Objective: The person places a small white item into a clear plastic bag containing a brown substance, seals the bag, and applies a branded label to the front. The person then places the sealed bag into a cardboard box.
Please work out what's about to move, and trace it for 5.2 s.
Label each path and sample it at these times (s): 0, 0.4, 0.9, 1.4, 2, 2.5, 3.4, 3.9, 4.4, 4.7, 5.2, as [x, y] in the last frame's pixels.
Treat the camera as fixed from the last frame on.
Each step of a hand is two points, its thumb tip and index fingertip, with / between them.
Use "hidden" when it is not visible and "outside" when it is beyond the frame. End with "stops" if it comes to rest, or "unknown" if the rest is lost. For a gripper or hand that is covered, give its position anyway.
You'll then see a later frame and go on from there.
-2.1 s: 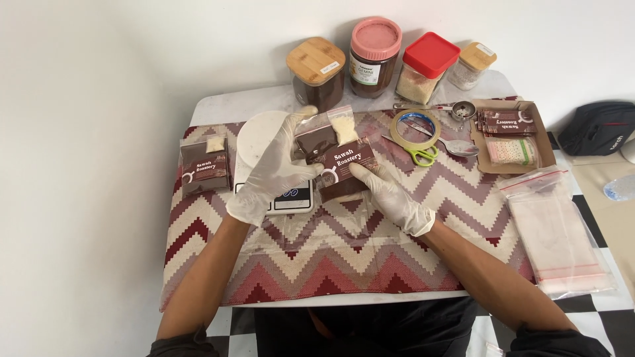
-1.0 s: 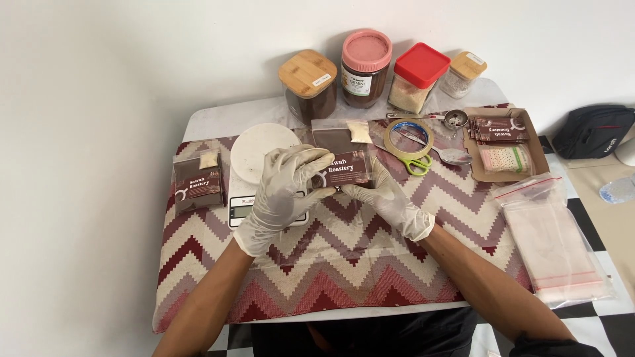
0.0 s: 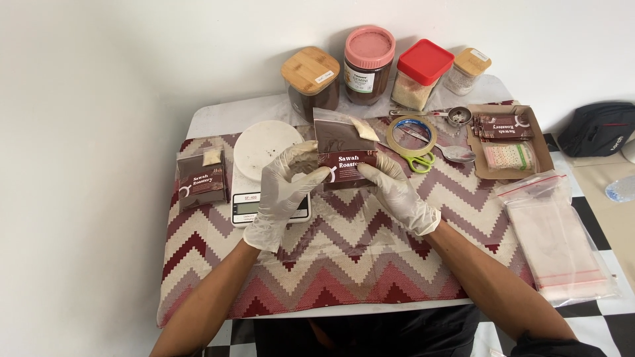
labelled clear bag of coffee with white sachet: [346, 153] [349, 155] [354, 148] [346, 156] [334, 165] [331, 160] [331, 158] [325, 162] [328, 162] [328, 168] [319, 160]
left hand: [315, 175]/[321, 148] [327, 171]/[331, 153] [331, 180]/[333, 159] [328, 176]/[322, 167] [344, 175]/[340, 157] [337, 170]/[326, 145] [326, 171]/[332, 150] [330, 179]/[324, 146] [335, 177]/[332, 157] [344, 177]/[334, 142] [343, 172]/[324, 136]
right hand: [359, 164]/[354, 154] [372, 169]/[370, 159] [367, 156]/[364, 151] [357, 172]/[352, 160] [347, 177]/[344, 150] [347, 173]/[340, 159] [349, 174]/[346, 152] [354, 168]/[356, 159] [351, 171]/[360, 159] [349, 171]/[357, 155] [348, 176]/[355, 148]

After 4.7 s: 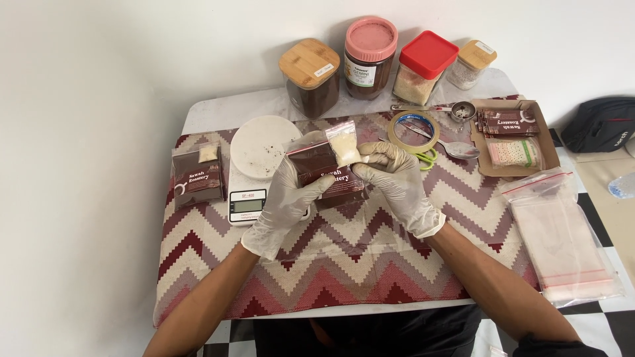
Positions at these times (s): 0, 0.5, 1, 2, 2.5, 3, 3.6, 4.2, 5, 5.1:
labelled clear bag of coffee with white sachet: [326, 167] [318, 159] [316, 158] [310, 154] [310, 156] [310, 157] [332, 170] [364, 157] [371, 161] [372, 161]
left hand: [343, 177]/[333, 140] [342, 171]/[323, 134] [335, 169]/[318, 131] [309, 177]/[321, 143] [313, 176]/[320, 143] [314, 177]/[316, 145] [343, 180]/[336, 157] [328, 180]/[332, 154] [322, 181]/[339, 160] [322, 182]/[341, 162]
right hand: [349, 170]/[357, 153] [347, 176]/[354, 146] [346, 174]/[355, 163] [347, 179]/[353, 146] [345, 176]/[364, 172] [343, 179]/[347, 170] [331, 212]/[330, 193] [339, 182]/[350, 146] [357, 169]/[367, 139] [354, 167]/[364, 140]

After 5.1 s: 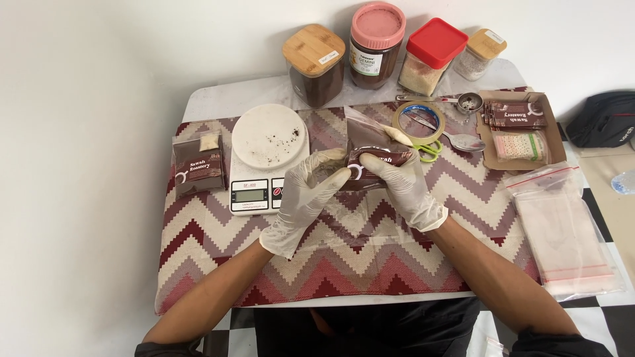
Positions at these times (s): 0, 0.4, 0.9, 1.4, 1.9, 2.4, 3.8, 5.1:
labelled clear bag of coffee with white sachet: [377, 152] [369, 157] [378, 156] [379, 158] [391, 147] [381, 154] [342, 185] [209, 128]
left hand: [326, 172]/[345, 153] [326, 178]/[338, 164] [352, 176]/[347, 145] [358, 188]/[354, 158] [355, 179]/[329, 142] [354, 184]/[339, 153] [320, 147]/[330, 138] [195, 121]/[194, 98]
right hand: [359, 158]/[369, 130] [333, 173]/[349, 137] [349, 167]/[366, 130] [347, 168]/[364, 131] [360, 152]/[390, 121] [345, 170]/[368, 132] [348, 165]/[341, 169] [363, 145]/[362, 130]

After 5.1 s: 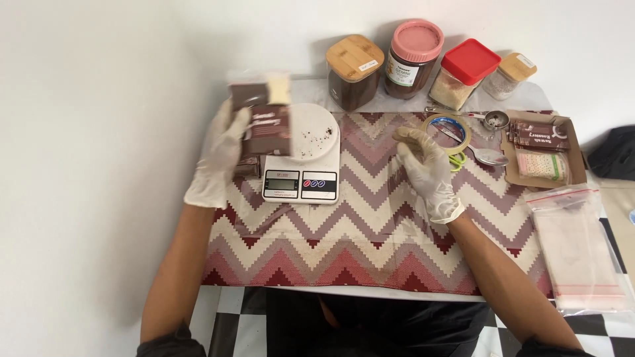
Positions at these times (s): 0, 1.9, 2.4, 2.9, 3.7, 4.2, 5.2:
labelled clear bag of coffee with white sachet: [261, 115] [236, 149] stops
brown cardboard box with hinged lid: hidden hidden hidden [206, 356] [393, 185] [399, 184] [394, 161]
right hand: [395, 146]/[395, 132] [385, 169]/[383, 155] [393, 162]/[390, 149] [354, 205]/[347, 180] [401, 219]/[433, 156] [449, 179]/[460, 143] [456, 122]/[455, 106]

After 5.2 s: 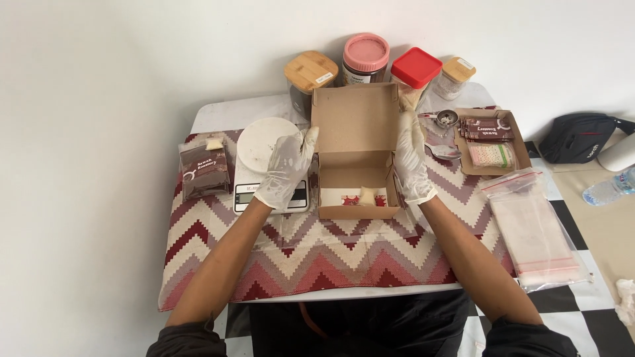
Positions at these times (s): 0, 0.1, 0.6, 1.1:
left hand: [313, 135]/[306, 148] [315, 134]/[308, 155] [311, 137]/[303, 152] [293, 130]/[288, 152]
right hand: [407, 121]/[406, 108] [393, 121]/[401, 104] [406, 118]/[438, 85] [460, 319]/[461, 298]

